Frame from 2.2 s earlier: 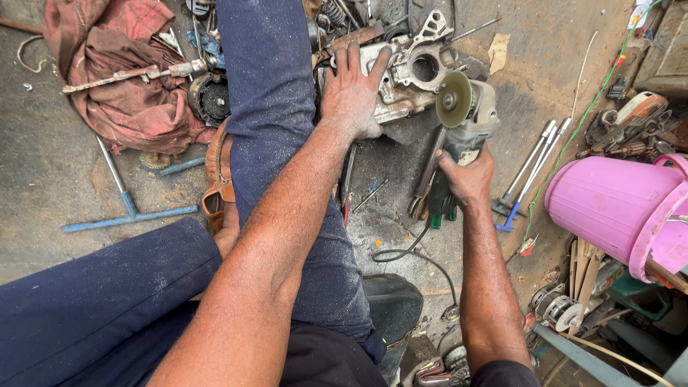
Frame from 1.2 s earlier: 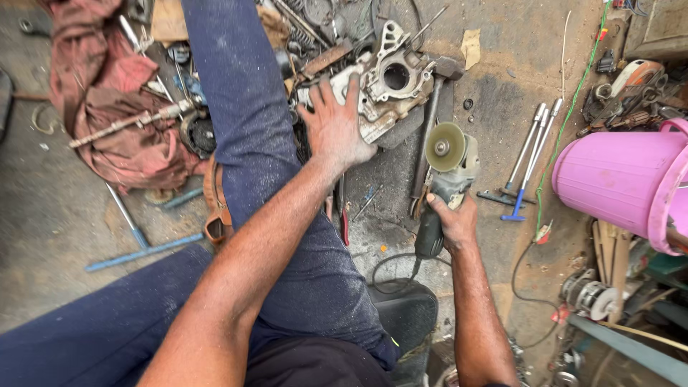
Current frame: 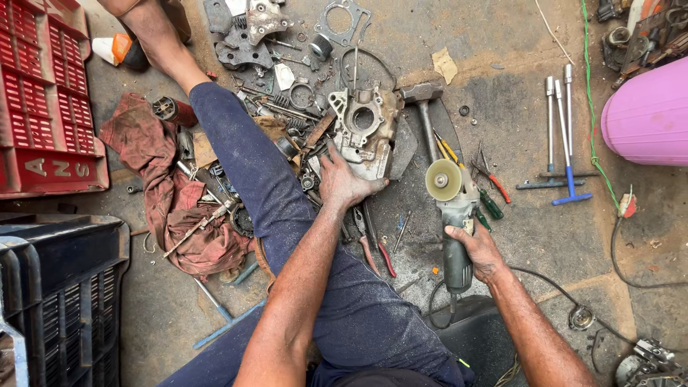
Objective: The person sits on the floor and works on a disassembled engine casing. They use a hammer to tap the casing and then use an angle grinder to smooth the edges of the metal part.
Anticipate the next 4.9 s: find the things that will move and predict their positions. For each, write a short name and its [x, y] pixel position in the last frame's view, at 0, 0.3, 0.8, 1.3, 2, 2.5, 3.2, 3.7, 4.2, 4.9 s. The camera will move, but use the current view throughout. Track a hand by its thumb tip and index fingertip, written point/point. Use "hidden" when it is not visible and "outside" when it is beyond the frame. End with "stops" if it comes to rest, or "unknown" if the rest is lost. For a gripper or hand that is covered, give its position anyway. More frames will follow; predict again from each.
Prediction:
silver metal engine casing: [363, 131] [379, 139] [380, 147] [391, 165] [410, 152] [392, 136] [395, 142] [409, 144] [398, 163] [390, 162]
corded angle grinder: [456, 217] [459, 218] [461, 221] [467, 226] [491, 258] [483, 251] [481, 248] [479, 247] [477, 227] [448, 192]
left hand: [386, 185]/[325, 141] [373, 199]/[340, 130] [390, 203]/[345, 139] [362, 169]/[336, 138] [409, 162]/[403, 121] [374, 138]/[343, 136] [365, 150]/[322, 103] [393, 171]/[360, 135] [389, 204]/[338, 162] [390, 210]/[350, 161]
right hand: [449, 229]/[450, 219] [451, 230]/[456, 217] [449, 232]/[457, 219] [455, 237]/[459, 225] [481, 267]/[484, 257] [473, 263]/[473, 253] [471, 260]/[473, 248] [469, 259]/[471, 246] [467, 244]/[480, 221] [438, 207]/[453, 188]

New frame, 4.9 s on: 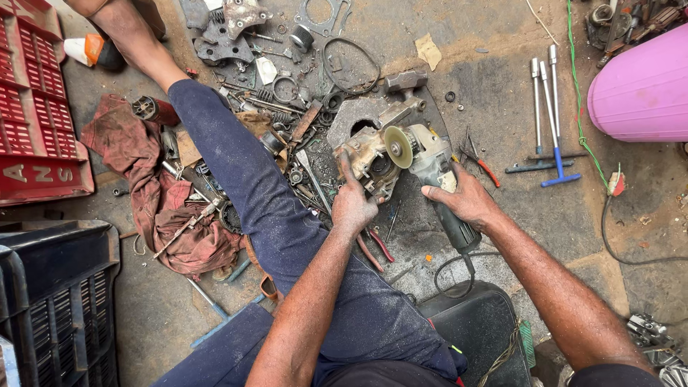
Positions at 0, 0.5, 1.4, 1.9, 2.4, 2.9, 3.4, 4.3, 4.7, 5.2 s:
right hand: [425, 193]/[441, 173] [420, 191]/[436, 170] [419, 191]/[439, 169] [420, 194]/[439, 170] [420, 198]/[447, 167] [419, 196]/[447, 166] [418, 197]/[453, 165] [418, 196]/[455, 166] [419, 196]/[451, 163] [423, 198]/[445, 167]

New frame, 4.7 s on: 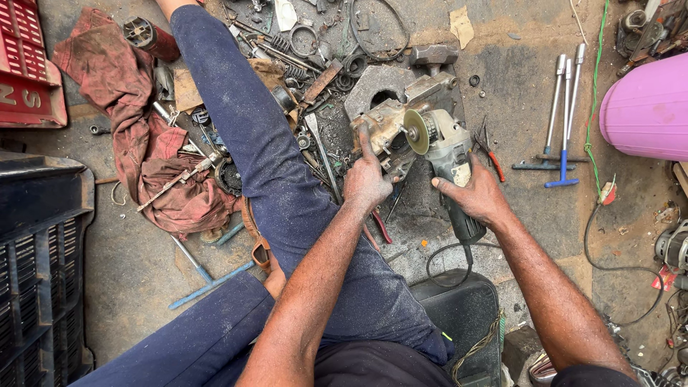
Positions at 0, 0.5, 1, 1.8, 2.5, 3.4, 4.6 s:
corded angle grinder: [450, 163] [455, 167] [458, 152] [454, 180] [452, 178] [453, 174] [452, 171]
left hand: [395, 178]/[356, 124] [397, 177]/[356, 123] [402, 178]/[360, 121] [379, 186]/[365, 125] [388, 186]/[360, 137] stops
right hand: [434, 185]/[470, 154] [440, 188]/[464, 158] [448, 169]/[467, 152] [441, 197]/[462, 173] [440, 198]/[461, 174] [439, 197]/[463, 169] [439, 196]/[471, 162]

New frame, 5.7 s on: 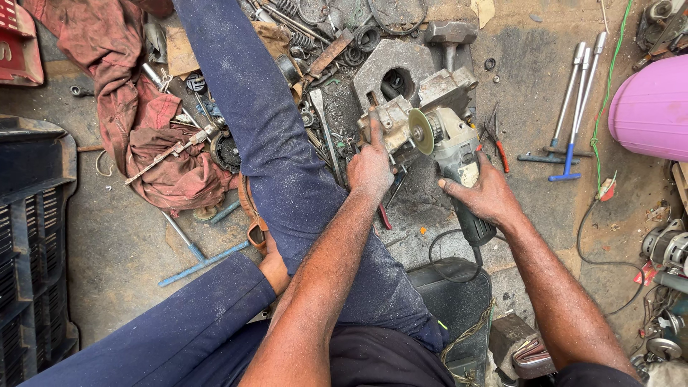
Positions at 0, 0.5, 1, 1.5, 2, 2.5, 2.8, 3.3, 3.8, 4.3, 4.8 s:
silver metal engine casing: [411, 111] [411, 111] [412, 110] [413, 110] [413, 109] [411, 110] [412, 110] [414, 110] [419, 117] [422, 119] [423, 120]
corded angle grinder: [458, 161] [458, 162] [458, 161] [459, 162] [458, 162] [457, 163] [458, 164] [463, 180] [498, 203] [480, 198] [478, 199]
left hand: [394, 171]/[367, 113] [395, 171]/[368, 112] [395, 170]/[366, 111] [395, 169]/[367, 110] [395, 168]/[365, 111] [394, 168]/[366, 109] [394, 169]/[366, 110] [392, 167]/[364, 110] [387, 166]/[369, 108] [380, 171]/[372, 112] [389, 167]/[364, 111]
right hand: [442, 187]/[466, 155] [443, 187]/[469, 155] [442, 189]/[476, 154] [443, 188]/[477, 156] [442, 189]/[472, 159] [440, 189]/[471, 161] [441, 189]/[472, 161] [448, 199]/[477, 172] [483, 221]/[499, 203] [467, 215]/[490, 195] [463, 216]/[483, 193]

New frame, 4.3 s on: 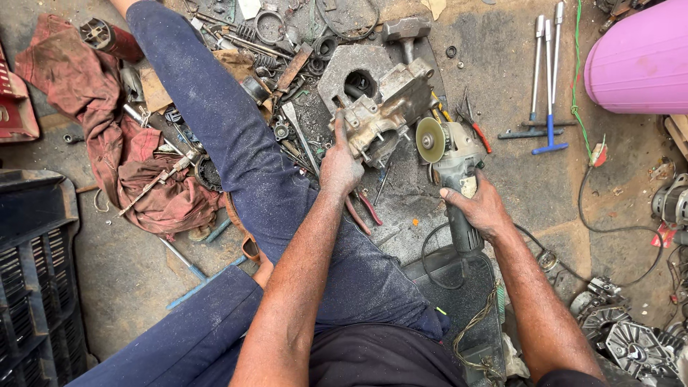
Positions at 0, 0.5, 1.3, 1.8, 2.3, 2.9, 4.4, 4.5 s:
silver metal engine casing: [385, 110] [385, 110] [384, 109] [388, 112] [384, 108] [390, 101] [379, 94] [379, 94]
corded angle grinder: [456, 175] [453, 176] [456, 183] [458, 185] [463, 186] [451, 194] [439, 163] [437, 162]
left hand: [355, 166]/[335, 111] [362, 161]/[327, 112] [352, 159]/[328, 141] [346, 138]/[349, 160] [345, 131]/[357, 147] [365, 153]/[357, 140] [355, 144]/[352, 136] [354, 146]/[352, 137]
right hand: [443, 193]/[467, 172] [440, 195]/[460, 171] [443, 201]/[461, 181] [444, 203]/[466, 182] [450, 203]/[465, 184] [439, 213]/[457, 191] [428, 184]/[447, 152] [427, 182]/[447, 150]

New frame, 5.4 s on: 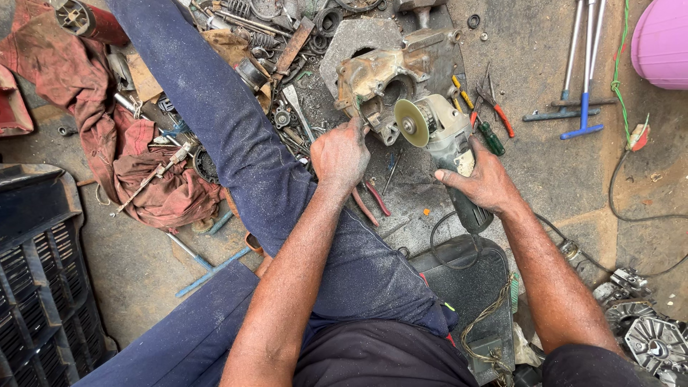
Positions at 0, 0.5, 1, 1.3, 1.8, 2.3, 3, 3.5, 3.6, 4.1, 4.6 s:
corded angle grinder: [450, 154] [447, 153] [448, 153] [448, 153] [449, 151] [449, 152] [451, 148] [449, 146] [450, 145] [453, 138] [454, 136]
left hand: [358, 137]/[356, 127] [364, 135]/[354, 132] [365, 134]/[355, 130] [363, 134]/[355, 131] [364, 134]/[355, 131] [363, 137]/[357, 133] [366, 131]/[344, 110] [368, 129]/[352, 84] stops
right hand: [436, 177]/[460, 138] [434, 177]/[458, 141] [434, 177]/[458, 138] [434, 176]/[460, 140] [435, 177]/[463, 138] [434, 176]/[463, 129] [437, 174]/[474, 132] [436, 172]/[464, 132] stops

